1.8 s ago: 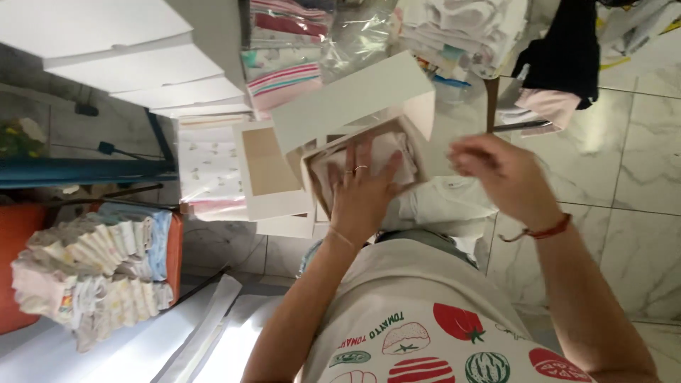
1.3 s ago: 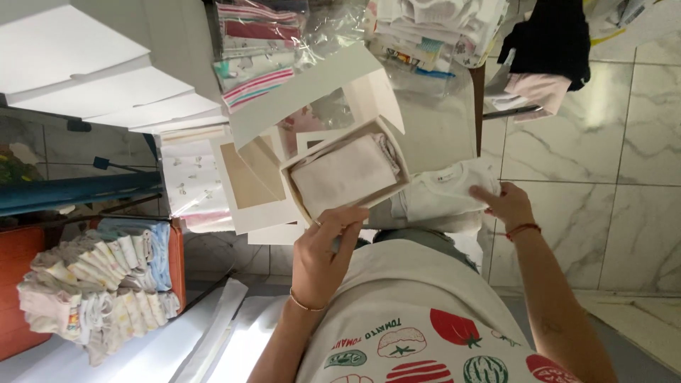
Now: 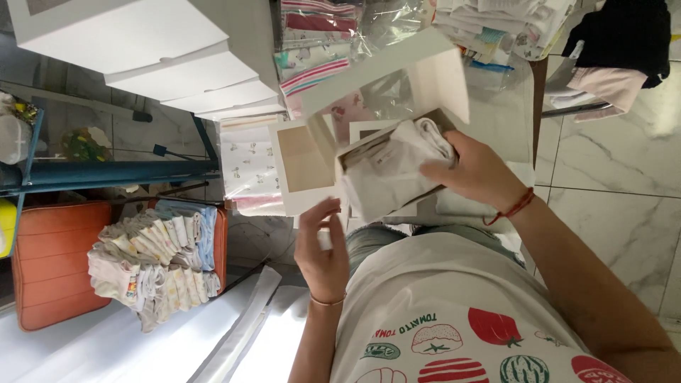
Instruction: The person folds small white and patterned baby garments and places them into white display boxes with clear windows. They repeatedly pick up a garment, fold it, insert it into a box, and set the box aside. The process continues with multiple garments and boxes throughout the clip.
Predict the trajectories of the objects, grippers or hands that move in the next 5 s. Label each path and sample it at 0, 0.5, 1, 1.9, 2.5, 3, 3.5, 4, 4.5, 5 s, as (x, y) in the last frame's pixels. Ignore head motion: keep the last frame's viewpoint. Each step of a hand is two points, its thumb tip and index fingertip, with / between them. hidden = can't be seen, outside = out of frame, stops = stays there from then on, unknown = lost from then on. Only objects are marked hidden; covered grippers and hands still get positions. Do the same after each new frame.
white window box: (392, 147) (393, 146) (403, 139) (411, 143) (417, 139) (405, 134) (408, 135) (417, 144) (412, 157) (412, 166)
white wrap baby shirt: (396, 168) (397, 168) (403, 161) (420, 154) (420, 152) (415, 148) (404, 157) (418, 161) (411, 163) (405, 165)
left hand: (330, 216)/(332, 199) (369, 222)/(371, 195) (377, 208)/(385, 186) (371, 206)/(359, 198) (359, 158)/(349, 151) (343, 168)/(341, 153) (368, 190)/(360, 162) (357, 190)/(348, 175) (342, 175)/(369, 132) (377, 217)/(349, 173)
right hand: (423, 168)/(439, 140) (442, 168)/(436, 153) (450, 160)/(451, 155) (376, 169)/(372, 160) (368, 160)/(365, 151) (360, 160)/(357, 144) (442, 163)/(444, 141) (486, 161)/(491, 159) (488, 161)/(461, 114) (465, 198)/(478, 139)

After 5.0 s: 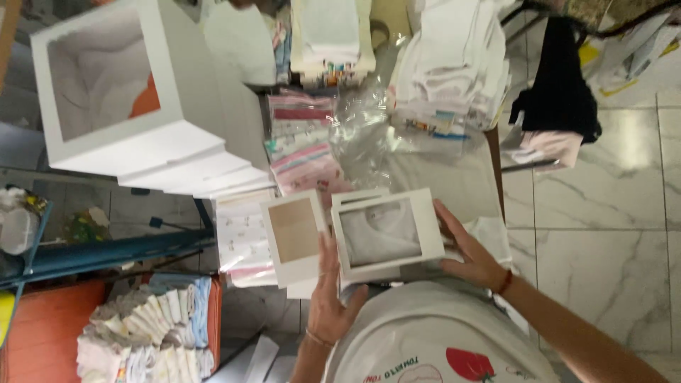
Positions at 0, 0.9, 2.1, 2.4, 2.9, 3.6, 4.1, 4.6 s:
white window box: (387, 232) outside hidden hidden hidden hidden hidden hidden
white wrap baby shirt: (381, 232) outside hidden hidden hidden hidden hidden hidden
white window box: (360, 196) (360, 196) (381, 239) (400, 261) (425, 267) (444, 266) (428, 251) (415, 246)
left hand: (359, 282)/(331, 244) (360, 266)/(360, 248) (405, 262)/(349, 206) (413, 297)/(359, 223) (437, 328)/(384, 234) (420, 320)/(335, 232) (415, 288)/(324, 230) (394, 273)/(292, 248)
right hand: (437, 258)/(441, 205) outside (423, 240)/(411, 232) (439, 253)/(420, 231) (462, 255)/(442, 227) (439, 256)/(417, 222) (477, 271)/(458, 225) (470, 271)/(468, 224)

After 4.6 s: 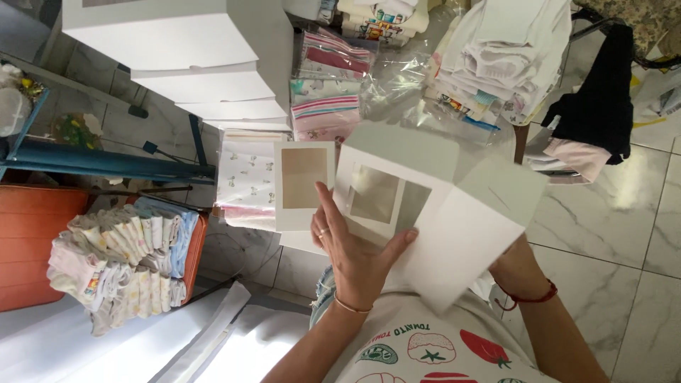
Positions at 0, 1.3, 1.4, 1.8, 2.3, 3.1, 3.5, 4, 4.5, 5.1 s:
white window box: (442, 213) (400, 190) (404, 185) (389, 187) (390, 189) (391, 187) (385, 183) (400, 182) (396, 184) (470, 159)
white baby hat: outside outside outside outside outside outside (528, 31) (509, 151) (501, 170) (501, 170)
left hand: (419, 233)/(318, 184) (372, 229)/(344, 186) (360, 225)/(337, 180) (344, 218)/(353, 210) (353, 236)/(363, 199) (349, 244)/(360, 206) (349, 235)/(356, 195) (340, 232)/(352, 183) (350, 235)/(354, 191) (383, 232)/(389, 216)
right hand: (480, 253)/(485, 209) (400, 242)/(397, 241) (401, 249)/(392, 241) (474, 216)/(481, 203) (485, 152)/(487, 138) outside (561, 74)/(560, 66) (501, 189)/(503, 167) (394, 10)/outside outside

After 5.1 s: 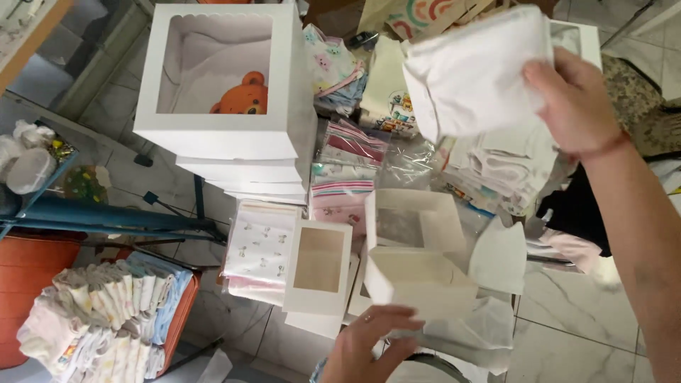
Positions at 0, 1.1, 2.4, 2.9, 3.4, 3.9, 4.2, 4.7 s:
white baby pants: (479, 74) (613, 226) (457, 307) (470, 335) (478, 361) (491, 365) (484, 367) (579, 347)
white wrap baby shirt: hidden (441, 305) hidden hidden hidden hidden hidden (504, 322)
left hand: (412, 339)/(415, 319) (421, 340)/(433, 342) (467, 350)/(462, 329) (447, 351)/(429, 329) (453, 349)/(457, 359) (475, 368)/(475, 374) outside (483, 260)/(455, 228)
right hand: (529, 74)/(522, 78) outside (517, 362)/(523, 332) (482, 370)/(507, 328) (485, 374)/(483, 378) (486, 378)/(486, 376) (499, 377)/outside (593, 370)/(627, 326)

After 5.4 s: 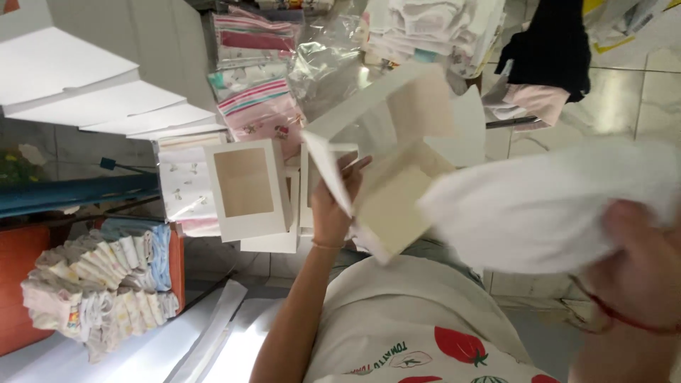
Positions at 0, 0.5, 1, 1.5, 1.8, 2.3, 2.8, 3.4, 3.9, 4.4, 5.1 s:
white window box: (388, 170) (315, 180) (318, 174) (329, 165) (329, 162) (318, 163) stops
white baby hat: (466, 128) (466, 128) (466, 128) (466, 128) (466, 128) (457, 126) (427, 192) (391, 182) (403, 190) (402, 196) (358, 213)
white baby pants: (543, 207) (342, 202) (339, 194) (350, 183) (348, 181) (336, 180) stops
left hand: (357, 176)/(356, 157) (285, 192)/(303, 175) (290, 185)/(304, 172) (304, 186)/(298, 172) (333, 212)/(299, 194) (362, 238)/(365, 223) (387, 201)/(395, 188) (383, 212)/(383, 219) (393, 218)/(395, 213) (377, 222)/(371, 198) (332, 230)/(323, 220)
right hand: (603, 215)/(614, 191) (362, 181)/(376, 161) (366, 174)/(369, 159) (409, 171)/(409, 163) (476, 156)/(497, 147) (480, 128)/(489, 127) (474, 183)/(477, 165) (386, 199)/(389, 195) (426, 189)/(431, 171) (435, 190)/(433, 164) (370, 192)/(366, 178)

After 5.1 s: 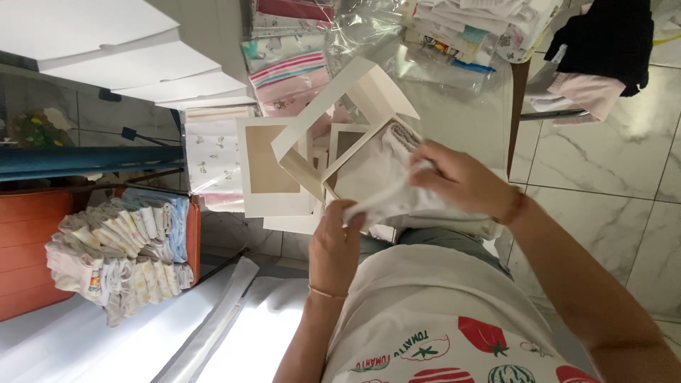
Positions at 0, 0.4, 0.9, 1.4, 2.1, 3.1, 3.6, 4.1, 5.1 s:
white window box: (353, 147) (353, 147) (370, 146) (397, 145) (388, 142) (388, 142) (386, 149) (386, 149) (379, 144)
white baby hat: (394, 200) (373, 178) (388, 162) (397, 166) hidden hidden hidden hidden hidden
white baby pants: (372, 165) (391, 152) (410, 139) (432, 148) hidden hidden hidden hidden hidden
white wrap baby shirt: (447, 207) (447, 207) (463, 194) (474, 197) (380, 191) (377, 174) (386, 171) (388, 170) (385, 166)
left hand: (364, 215)/(354, 205) (382, 213)/(376, 185) (426, 205)/(402, 140) (380, 213)/(397, 195) (351, 206)/(350, 208) (355, 203)/(332, 187) (337, 187)/(332, 166) (334, 183)/(334, 161) (339, 202)/(334, 197)
right hand: (408, 179)/(404, 164) (385, 157)/(377, 140) (484, 194)/(511, 185) (483, 191)/(500, 192) (452, 197)/(429, 177) (420, 181)/(424, 161) (430, 180)/(425, 156) (430, 177)/(424, 145) (343, 170)/(336, 156)

